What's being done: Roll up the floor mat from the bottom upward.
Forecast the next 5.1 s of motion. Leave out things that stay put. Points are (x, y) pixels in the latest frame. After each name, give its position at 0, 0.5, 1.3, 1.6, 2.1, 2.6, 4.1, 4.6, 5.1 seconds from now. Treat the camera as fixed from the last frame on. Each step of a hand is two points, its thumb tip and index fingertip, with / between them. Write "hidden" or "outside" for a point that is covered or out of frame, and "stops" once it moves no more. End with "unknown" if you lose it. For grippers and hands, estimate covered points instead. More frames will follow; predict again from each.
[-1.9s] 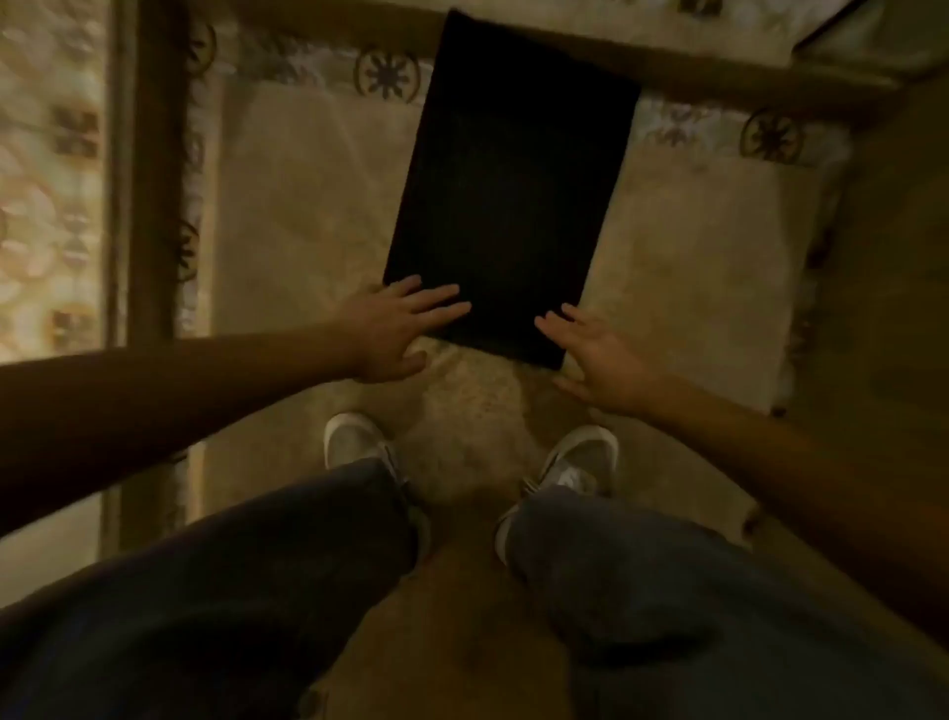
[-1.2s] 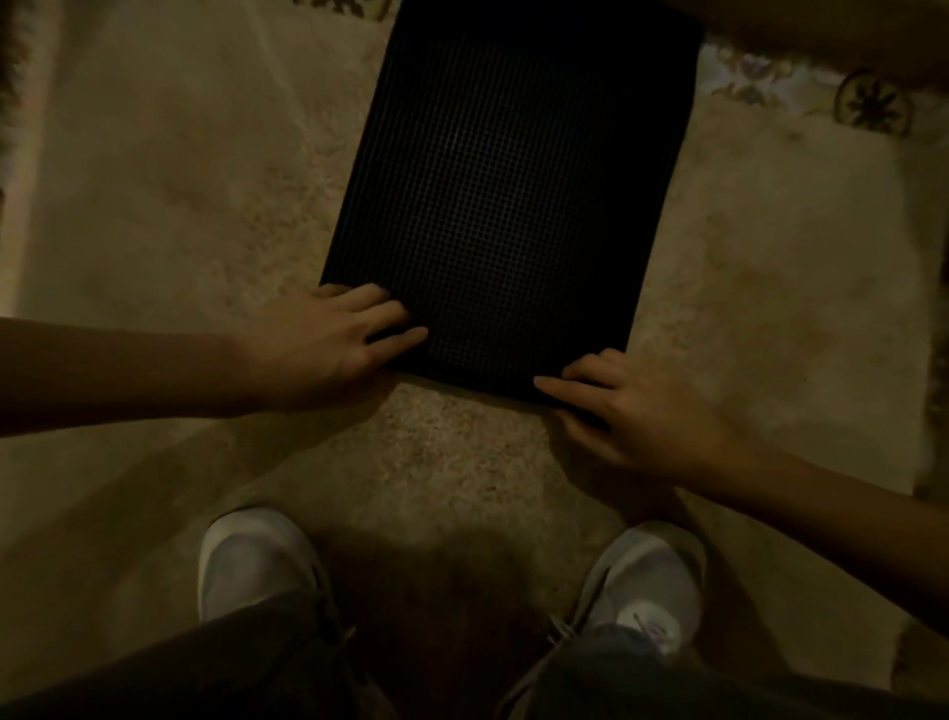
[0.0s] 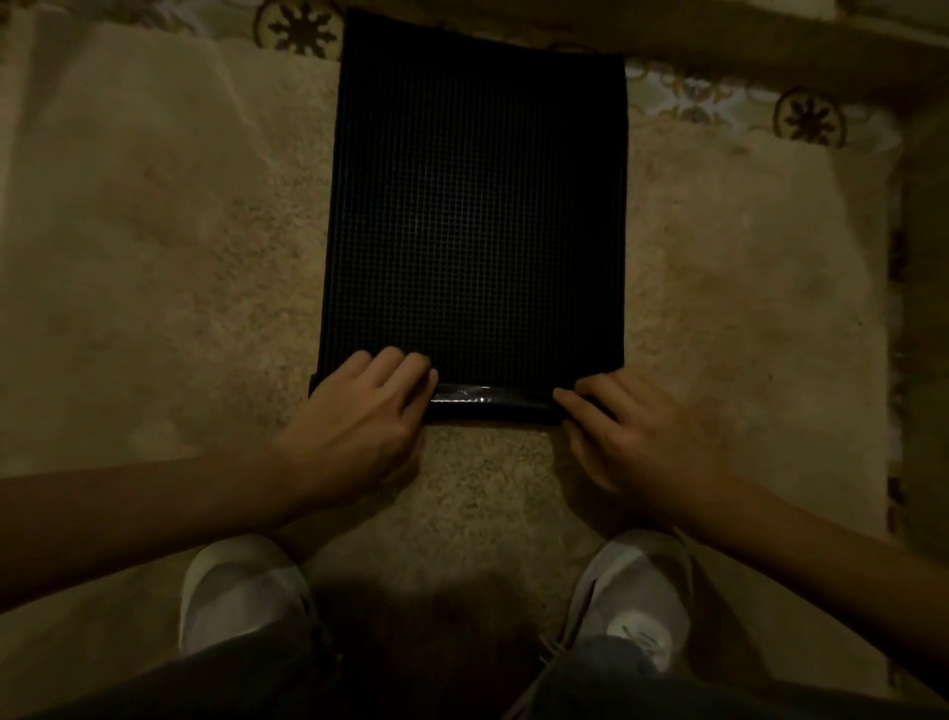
black rubber floor mat: (479, 223) (475, 223) (479, 213) (479, 212) (480, 207) (482, 204) (483, 169) (483, 155) (484, 143)
left hand: (411, 418)/(417, 368) (393, 415)/(434, 372) (406, 373)/(439, 352) (440, 380)/(442, 347) (435, 382)/(442, 327) (436, 354)/(442, 322) (469, 245)/(438, 228) (474, 220)/(435, 193) (476, 165)/(442, 162)
right hand: (577, 421)/(570, 387) (580, 421)/(550, 380) (574, 379)/(543, 355) (574, 371)/(545, 351) (583, 338)/(546, 332) (499, 358)/(517, 321) (510, 233)/(536, 237) (520, 158)/(537, 174) (525, 147)/(545, 163)

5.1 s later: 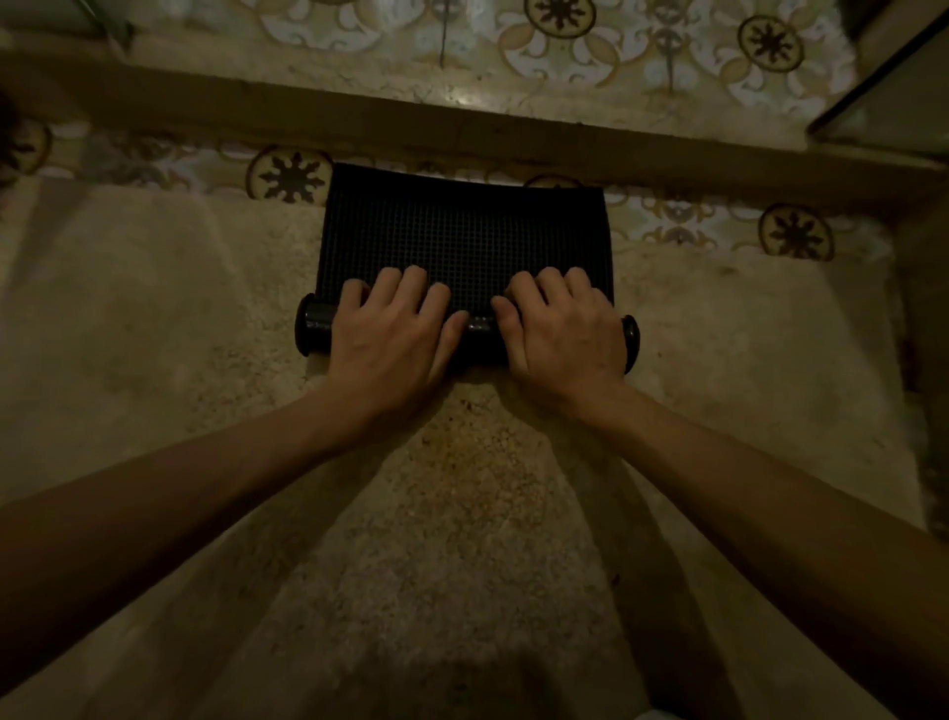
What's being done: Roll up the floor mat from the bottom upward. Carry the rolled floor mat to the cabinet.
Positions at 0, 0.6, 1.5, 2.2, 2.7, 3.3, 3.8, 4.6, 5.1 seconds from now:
black rubber floor mat: (467, 276) (471, 263) (471, 277) (472, 262) (476, 234) (475, 222) (480, 232) hidden hidden
left hand: (456, 310)/(422, 304) (458, 268)/(427, 270) (447, 275)/(411, 272) (450, 246)/(417, 235) (456, 188)/(433, 191) (470, 238)/(450, 184) (452, 265)/(447, 187) unknown
right hand: (505, 292)/(528, 298) (510, 262)/(534, 272) (520, 230)/(535, 268) (533, 208)/(541, 244) (515, 186)/(529, 196) (489, 245)/(508, 198) (510, 276)/(512, 188) unknown

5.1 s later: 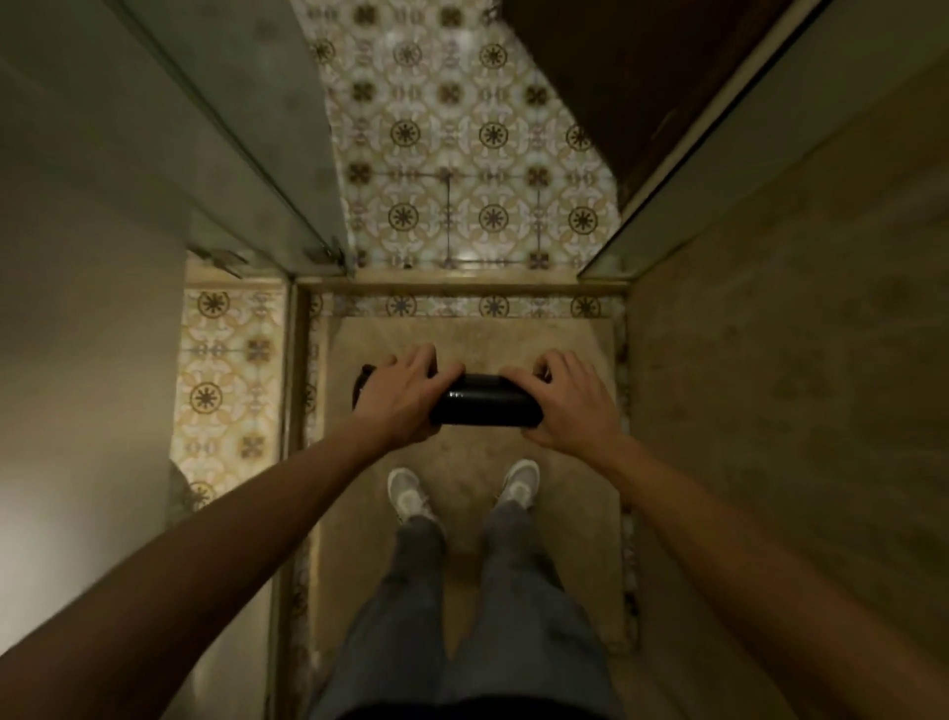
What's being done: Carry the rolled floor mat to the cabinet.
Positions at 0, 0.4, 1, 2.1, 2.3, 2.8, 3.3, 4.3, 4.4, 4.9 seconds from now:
black rubber floor mat: (472, 399) (498, 401) (484, 223) outside outside outside outside outside outside outside
left hand: (434, 424)/(450, 373) (453, 431)/(468, 375) (444, 252)/(445, 206) outside outside outside outside outside outside outside
right hand: (528, 428)/(513, 372) (555, 433)/(535, 370) (538, 254)/(517, 194) outside outside outside outside outside outside outside

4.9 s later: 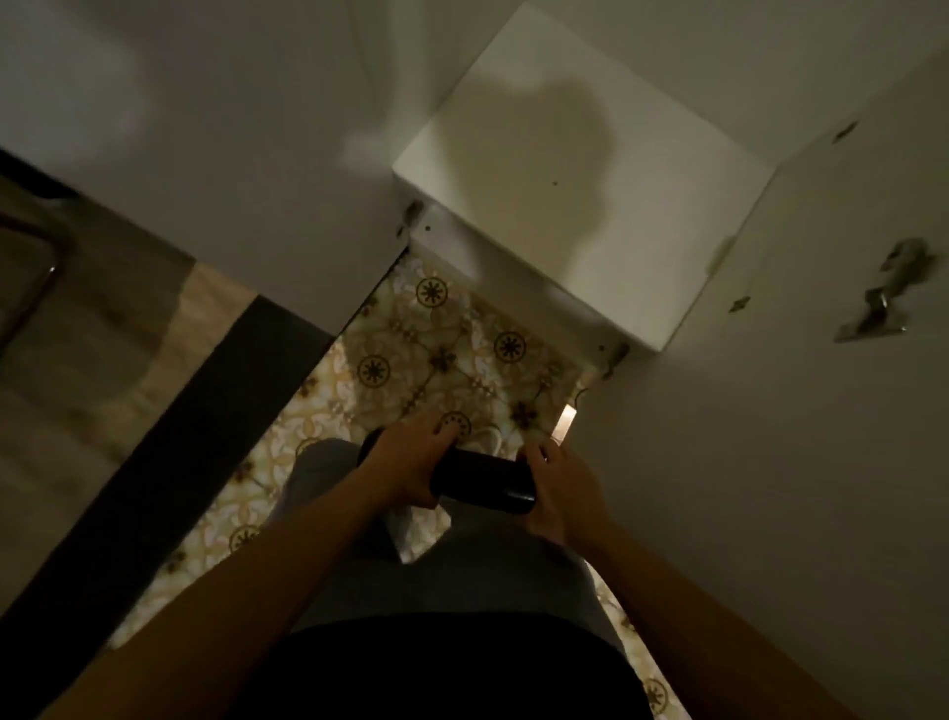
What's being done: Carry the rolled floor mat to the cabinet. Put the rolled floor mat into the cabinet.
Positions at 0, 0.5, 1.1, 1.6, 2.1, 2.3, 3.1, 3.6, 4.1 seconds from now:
black rubber floor mat: (473, 478) (451, 362) (454, 309) (460, 264) (461, 256) (464, 249) (465, 245) (459, 250) (459, 253)
left hand: (441, 499)/(456, 434) (428, 370)/(446, 338) (436, 313)/(453, 292) (435, 265)/(462, 245) (439, 259)/(461, 235) (446, 251)/(464, 228) (433, 240)/(458, 216) (446, 260)/(467, 222) (446, 281)/(458, 238)
right hand: (513, 517)/(521, 464) (467, 399)/(487, 362) (471, 334)/(479, 310) (470, 288)/(482, 264) (473, 277)/(483, 251) (476, 265)/(489, 246) (476, 261)/(490, 238) (464, 268)/(473, 230) (456, 281)/(473, 250)

